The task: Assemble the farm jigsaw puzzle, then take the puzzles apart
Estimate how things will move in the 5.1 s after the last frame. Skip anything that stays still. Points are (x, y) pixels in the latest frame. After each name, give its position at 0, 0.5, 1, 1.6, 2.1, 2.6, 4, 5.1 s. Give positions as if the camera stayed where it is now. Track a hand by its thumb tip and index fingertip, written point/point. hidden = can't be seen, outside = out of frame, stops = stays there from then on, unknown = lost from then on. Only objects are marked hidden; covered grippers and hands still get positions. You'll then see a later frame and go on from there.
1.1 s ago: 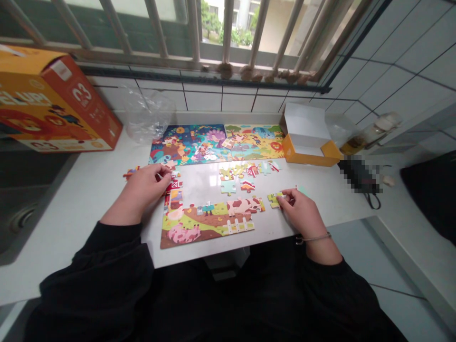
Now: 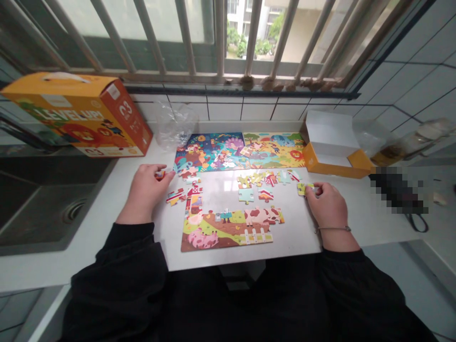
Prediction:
cow head puzzle piece: (187, 173) (189, 176) (230, 188) (241, 188) (243, 190) (251, 193) (249, 193) (254, 200)
left hand: (174, 174)/(167, 168) (189, 178)/(182, 172) (229, 184)/(222, 182) (239, 189)/(234, 187) (239, 190)/(236, 187) (246, 198)/(248, 195) (244, 201)/(243, 193) (239, 204)/(239, 203)
right hand: (308, 189)/(312, 187) (308, 189)/(312, 186) (295, 186)/(292, 185) (263, 195)/(250, 198) (269, 187)/(266, 193) (254, 191)/(253, 184) (255, 185)/(253, 184) (257, 196)/(253, 195)

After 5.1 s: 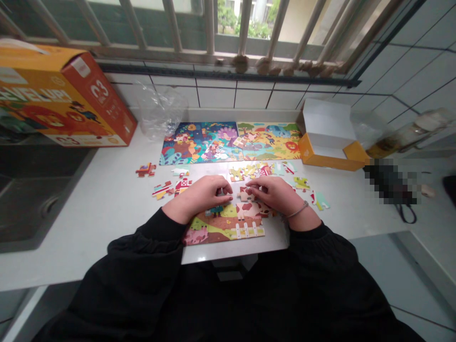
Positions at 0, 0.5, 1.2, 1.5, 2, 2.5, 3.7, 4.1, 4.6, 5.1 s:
striped barn roof puzzle piece: (162, 190) (162, 190) (162, 190) (162, 190) (162, 191) (157, 185) (193, 186) stops
orange-red barn puzzle piece: (146, 170) (146, 170) (146, 170) (146, 170) (146, 170) (146, 170) (149, 170) (147, 171) (145, 173) (195, 186)
left hand: (230, 198)/(231, 196) (230, 197)/(230, 197) (181, 166)/(183, 164) (152, 169)/(158, 170) (165, 198)/(157, 185) (158, 185)/(149, 186) (149, 170)/(149, 163) (150, 181)/(147, 171) (151, 178)/(143, 175) (199, 192)/(189, 192)
right hand: (249, 190)/(246, 189) (250, 192)/(248, 193) (266, 170)/(266, 176) (271, 167)/(271, 175) (273, 166)/(272, 174) (272, 167)/(272, 175) (198, 193)/(198, 193) (198, 193)/(198, 192) (207, 178)/(206, 177) (196, 193)/(197, 181)

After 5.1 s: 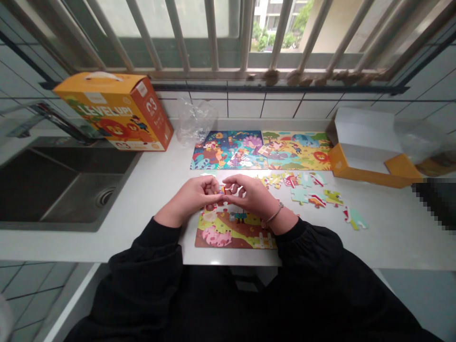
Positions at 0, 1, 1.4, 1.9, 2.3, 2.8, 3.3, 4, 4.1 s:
orange-red barn puzzle piece: (223, 190) (223, 198) stops
left hand: (227, 196)/(217, 194) (216, 194)/(210, 196) (217, 196)/(211, 197) (218, 197)/(218, 193) (219, 198)/(215, 196) (221, 196)/(219, 190) (224, 197)/(225, 195) (224, 203)/(227, 200) (223, 203)/(228, 199)
right hand: (223, 197)/(225, 185) (226, 203)/(227, 198) (223, 205)/(226, 198) (220, 208)/(225, 194) (226, 198)/(228, 189) (228, 196)/(231, 188) (233, 192)/(231, 188) (230, 203)/(230, 201) (231, 204)/(230, 202)

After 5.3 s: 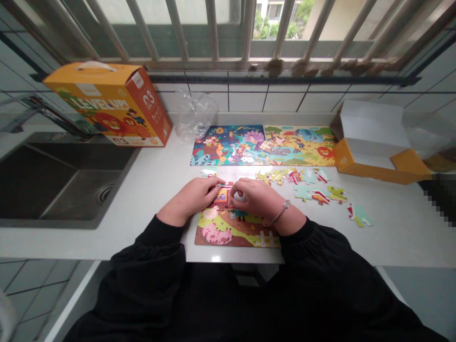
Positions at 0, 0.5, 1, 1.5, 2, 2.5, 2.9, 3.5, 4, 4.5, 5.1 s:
yellow-green patterned puzzle piece: (264, 177) (264, 177) (264, 177) (264, 177) (264, 177) (264, 177) (264, 177) (254, 178) (333, 152) (325, 158) (253, 174)
left hand: (220, 188)/(228, 187) (219, 187)/(226, 186) (221, 195)/(226, 185) (221, 196)/(226, 186) (223, 196)/(226, 185) (223, 195)/(225, 185) (226, 189)/(223, 186) (233, 182)/(228, 184) stops
right hand: (234, 198)/(233, 197) (234, 199)/(233, 198) (231, 201)/(233, 198) (230, 209)/(231, 199) (238, 193)/(239, 193) (322, 161)/(314, 157) (270, 178)/(273, 172) (260, 180)/(261, 176) (330, 148)/(333, 148) (311, 155)/(318, 152) (268, 174)/(263, 167)

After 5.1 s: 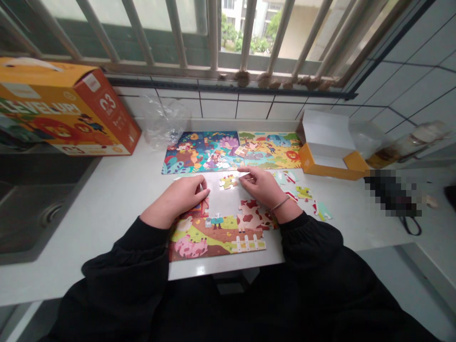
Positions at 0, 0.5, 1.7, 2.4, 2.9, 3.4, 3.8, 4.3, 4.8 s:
farmer head puzzle piece: (215, 158) (218, 155) (215, 207) (218, 209) (219, 207) (218, 207) (217, 207) hidden hidden
left hand: (208, 192)/(203, 193) (208, 192)/(205, 193) (207, 193)/(204, 193) (216, 207)/(208, 197) (214, 210)/(209, 199) (212, 208)/(209, 201) (212, 208)/(210, 205) (227, 235)/(231, 219) (227, 250)/(230, 221)
right hand: (243, 180)/(238, 174) (219, 159)/(218, 149) (222, 206)/(217, 204) (230, 197)/(232, 203) unknown

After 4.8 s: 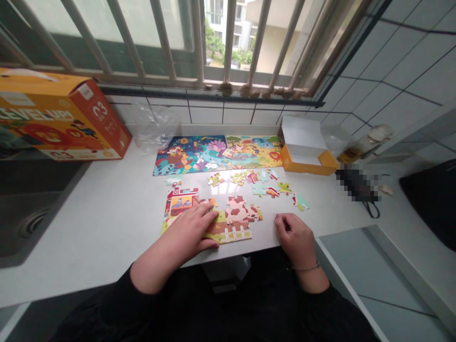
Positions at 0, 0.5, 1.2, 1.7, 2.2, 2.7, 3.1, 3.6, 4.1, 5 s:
sky and cloud puzzle piece: (174, 181) (174, 181) (171, 183) (175, 183) (175, 180) (177, 180) (179, 181) (181, 178) (213, 217) (214, 217)
pink and brown cow puzzle piece: hidden hidden (238, 148) (238, 148) (238, 148) (242, 154) (255, 213) (256, 216) (257, 227) (250, 217)
left hand: (216, 243)/(219, 217) (215, 243)/(213, 214) (177, 181)/(169, 178) (180, 185)/(173, 177) (180, 185)/(175, 180) (183, 182)/(176, 184) (184, 182)/(176, 183) (185, 178)/(178, 182) (218, 219)/(210, 224) (218, 219)/(218, 220)
right hand: (279, 217)/(278, 223) (297, 203)/(303, 197) (254, 173)/(258, 171) (250, 168)/(252, 167) (239, 152)/(243, 147) (241, 154)/(243, 157) (253, 208)/(251, 206) (259, 206)/(258, 210) (251, 222)/(251, 211) (241, 209)/(252, 216)

